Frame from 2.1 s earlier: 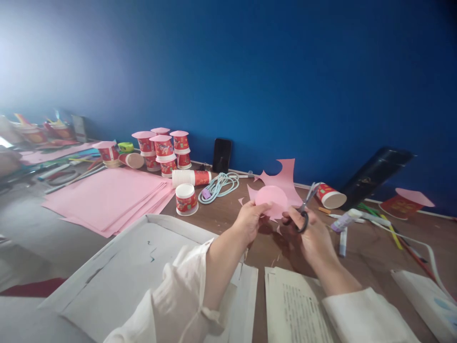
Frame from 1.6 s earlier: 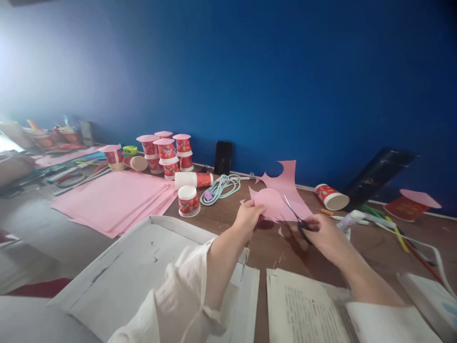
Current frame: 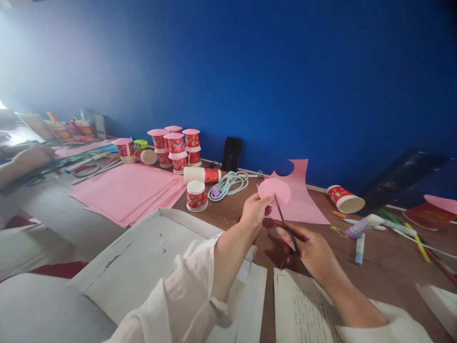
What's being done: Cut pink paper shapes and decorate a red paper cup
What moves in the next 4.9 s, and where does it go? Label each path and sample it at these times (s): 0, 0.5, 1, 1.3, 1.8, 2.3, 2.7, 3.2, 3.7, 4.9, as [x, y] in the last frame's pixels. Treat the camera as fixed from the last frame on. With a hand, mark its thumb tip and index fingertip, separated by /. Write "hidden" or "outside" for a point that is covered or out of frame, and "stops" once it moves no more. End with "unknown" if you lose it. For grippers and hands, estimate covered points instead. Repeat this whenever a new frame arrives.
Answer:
pink paper circle: [274, 193] [274, 193] [273, 194] [270, 194] [274, 201] [283, 209] [287, 212] [286, 221] [285, 232] [281, 229]
black-handled scissors: [286, 229] [287, 228] [287, 229] [297, 236] [313, 229] [307, 232] stops
purple and white glue stick: [363, 226] [363, 226] [363, 226] [363, 226] [363, 226] [367, 226] [372, 221] [309, 229] [300, 235] [314, 225]
left hand: [277, 193]/[271, 195] [276, 194]/[271, 196] [276, 195]/[271, 196] [271, 197]/[267, 198] [275, 204]/[271, 203] [279, 213]/[276, 214] [281, 216]/[280, 216] [282, 227]/[281, 217] [279, 227]/[284, 228] [279, 224]/[273, 230]
right hand: [277, 229]/[273, 225] [279, 231]/[275, 226] [281, 234]/[277, 227] [293, 242]/[293, 233] [317, 237]/[315, 233] [354, 217]/[374, 220] [352, 218]/[359, 221] [301, 226]/[298, 231] [291, 230]/[293, 239] [309, 223]/[312, 223]

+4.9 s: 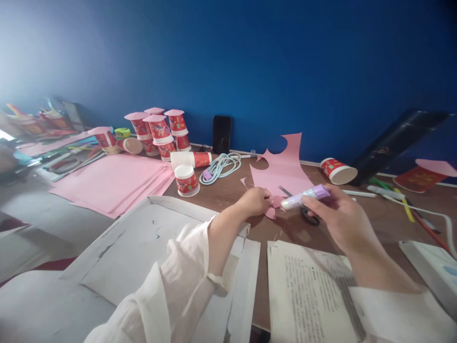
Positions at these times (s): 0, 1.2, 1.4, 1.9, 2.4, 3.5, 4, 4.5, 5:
pink paper circle: [274, 205] [272, 206] [272, 206] [275, 205] [271, 206] [275, 204] [275, 204] [287, 183] [299, 184]
purple and white glue stick: [305, 197] [282, 203] [282, 204] [306, 197] [281, 200] hidden [361, 204] [380, 201] [380, 201]
left hand: [272, 201]/[266, 207] [271, 200]/[271, 207] [271, 200]/[271, 208] [271, 200]/[270, 207] [274, 200]/[271, 207] [271, 199]/[268, 208] [271, 199]/[268, 209] [279, 189]/[284, 189] [278, 182]/[271, 170]
right hand: [301, 196]/[304, 196] [281, 204]/[283, 200] [280, 205]/[282, 202] [306, 192]/[307, 196] [280, 201]/[284, 201] unknown

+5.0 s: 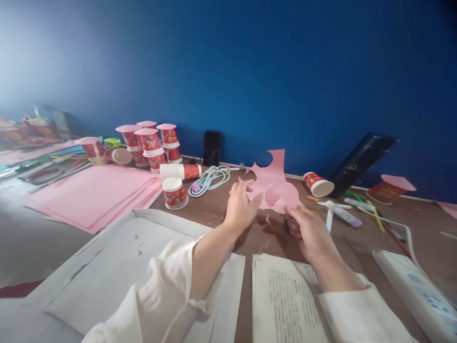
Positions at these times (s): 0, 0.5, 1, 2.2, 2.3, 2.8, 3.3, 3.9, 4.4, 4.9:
pink paper circle: [281, 197] [278, 202] [255, 191] [250, 188] stops
black-handled scissors: [288, 223] [288, 223] [288, 223] [289, 206] [281, 208] [265, 218] stops
left hand: [262, 195]/[256, 184] [270, 196]/[265, 204] [256, 192]/[248, 197] [249, 190]/[243, 194] [249, 189]/[244, 193] [246, 187]/[243, 192] [247, 187]/[242, 193] stops
right hand: [284, 207]/[289, 215] [283, 209]/[288, 221] [310, 201]/[308, 204] [286, 215]/[282, 202] [279, 218]/[275, 204] [261, 221]/[258, 218] [261, 220]/[259, 219] [262, 219]/[258, 211] stops

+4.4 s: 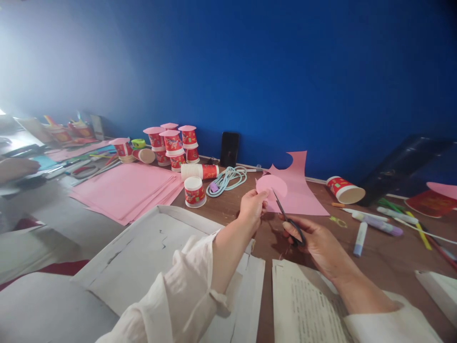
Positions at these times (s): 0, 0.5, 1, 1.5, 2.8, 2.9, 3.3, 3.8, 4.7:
pink paper circle: [272, 189] [272, 189] [272, 189] [272, 189] [273, 189] [273, 189] [270, 188] [274, 194] [277, 197]
black-handled scissors: [288, 221] [287, 220] [287, 221] [286, 221] [286, 221] [286, 221] [286, 223] [311, 229] [291, 217]
left hand: [270, 190]/[264, 195] [270, 189]/[263, 196] [271, 188]/[264, 196] [269, 190]/[264, 196] [271, 190]/[266, 196] [271, 190]/[265, 195] [270, 188]/[263, 195] [270, 195]/[267, 200] [273, 200]/[269, 204]
right hand: [284, 222]/[277, 216] [282, 223]/[278, 217] [281, 223]/[277, 217] [282, 223]/[277, 216] [281, 222]/[278, 217] [281, 223]/[278, 217] [283, 226]/[280, 221] [310, 234]/[309, 230] unknown

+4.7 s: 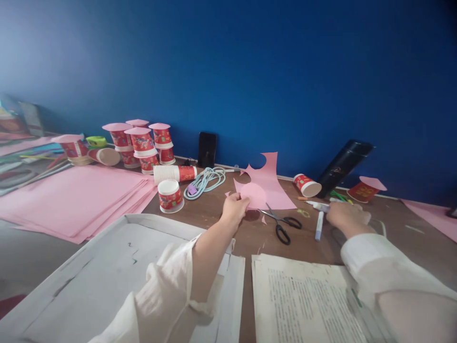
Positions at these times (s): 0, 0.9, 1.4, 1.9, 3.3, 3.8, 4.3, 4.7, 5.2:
pink paper circle: [253, 196] [249, 214] [250, 215] [252, 214] hidden [248, 213] [249, 212] [250, 216] [247, 213]
purple and white glue stick: hidden [281, 208] [275, 206] [270, 205] [288, 211] [330, 205] [322, 213] [328, 211] [328, 211]
left hand: [250, 199]/[247, 203] [243, 211]/[247, 209] [247, 213]/[248, 215] [252, 215]/[246, 219] unknown

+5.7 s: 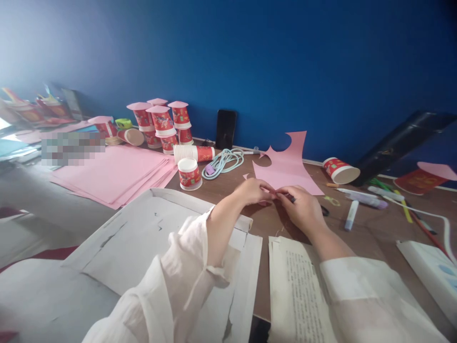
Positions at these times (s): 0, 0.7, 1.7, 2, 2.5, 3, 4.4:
small whitish glue chunk: hidden [295, 218] [299, 199] [273, 193] [276, 189] [269, 190] hidden
left hand: [277, 197]/[276, 194] [269, 192]/[259, 196] [262, 191]/[261, 197] [263, 190]/[263, 195] [263, 187]/[261, 189] [263, 186]/[262, 189] [261, 185]/[258, 185]
right hand: [278, 193]/[274, 194] [292, 217]/[295, 214] [303, 196]/[297, 198] [275, 193]/[275, 191] [276, 188]/[278, 187] [268, 189]/[270, 187] [266, 189]/[268, 189]

